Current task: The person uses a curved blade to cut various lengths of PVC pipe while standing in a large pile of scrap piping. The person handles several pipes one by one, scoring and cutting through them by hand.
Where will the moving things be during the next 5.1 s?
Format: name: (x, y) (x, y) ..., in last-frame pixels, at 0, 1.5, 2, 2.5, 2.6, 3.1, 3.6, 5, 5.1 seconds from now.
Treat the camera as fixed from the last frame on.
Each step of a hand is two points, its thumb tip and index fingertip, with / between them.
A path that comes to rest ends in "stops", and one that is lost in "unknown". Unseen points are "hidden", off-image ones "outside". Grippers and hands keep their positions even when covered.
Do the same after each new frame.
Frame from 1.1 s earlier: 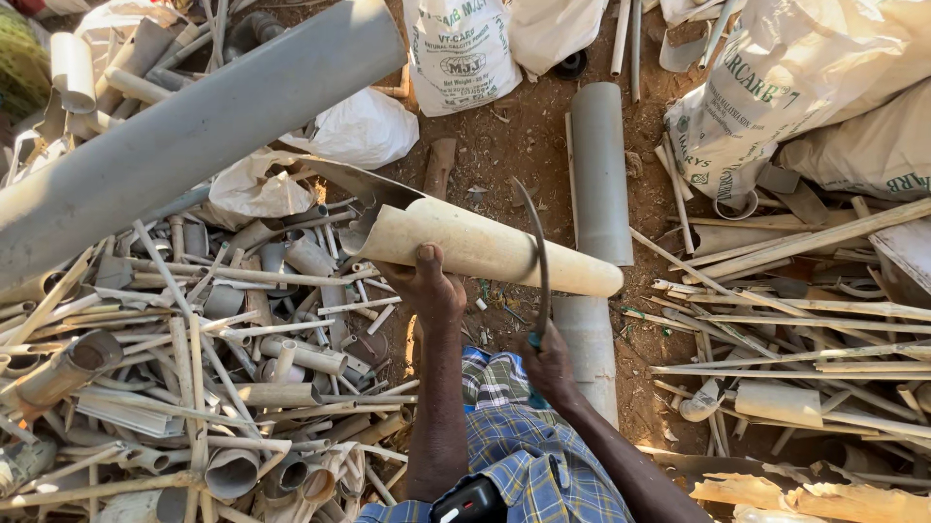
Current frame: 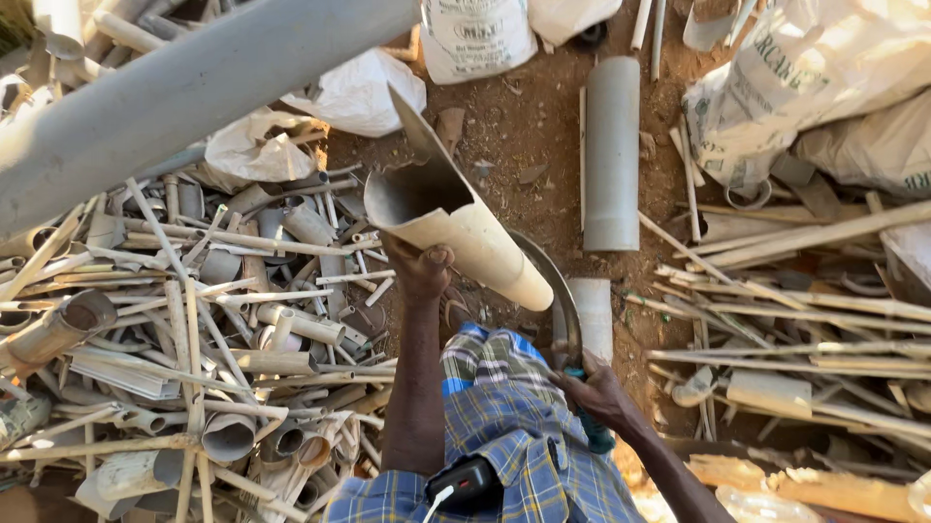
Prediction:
cream PVC pipe with broken end: (468, 235) (485, 260) (481, 261) (470, 258) (472, 245) (473, 241) (481, 243) (602, 262) (590, 272)
curved sickle with teal handle: (569, 320) (567, 334) (579, 341) (569, 344) (571, 322) (556, 309) (598, 278) (676, 279) (677, 277)
left hand: (438, 249)/(401, 208) (463, 267)/(441, 210) (480, 280)/(440, 217) (443, 272)/(421, 221) (458, 268)/(424, 217) (458, 246)/(408, 212) (475, 262)/(442, 201) (529, 310)/(538, 305) (523, 377)/(531, 377)
right hand: (548, 375)/(553, 347) (547, 387)/(549, 357) (556, 404)/(556, 375) (552, 399)/(553, 372) (544, 393)/(543, 365) (529, 380)/(527, 349) (555, 335)/(555, 324) (626, 282)/(631, 262) (633, 275)/(632, 258)

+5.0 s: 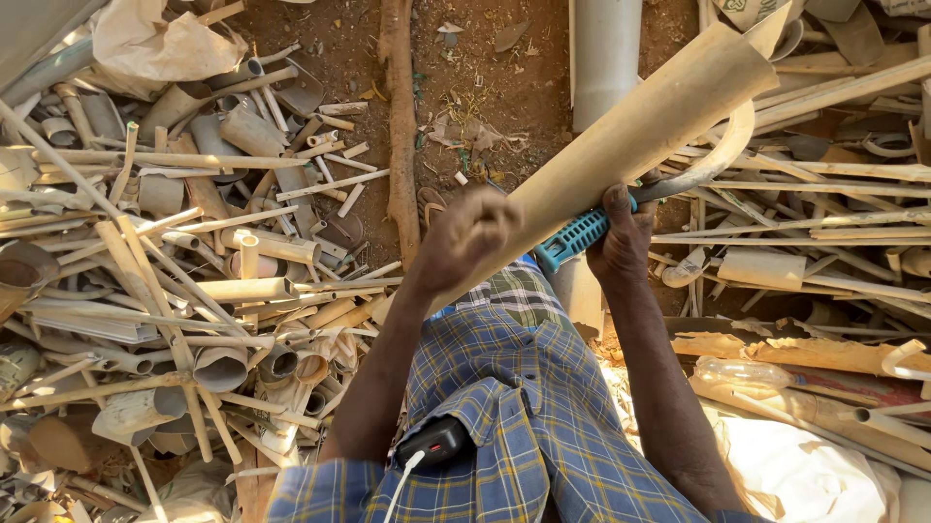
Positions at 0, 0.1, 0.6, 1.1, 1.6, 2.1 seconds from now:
cream PVC pipe with broken end: (589, 167) (575, 176) (486, 202) (249, 227) (138, 198) (104, 149)
curved sickle with teal handle: (676, 183) (677, 180) (624, 179) (665, 218) (571, 164) (414, 175)
left hand: (501, 234)/(513, 222) (498, 305)/(507, 300) (506, 246)/(498, 220) (322, 233)/(306, 177) (220, 214)/(232, 134) (281, 160)/(248, 134)
right hand: (617, 190)/(624, 161) (626, 180)/(626, 156) (608, 174)/(578, 157) (588, 242)/(616, 214) (554, 267)/(557, 238) (465, 244)/(458, 225)

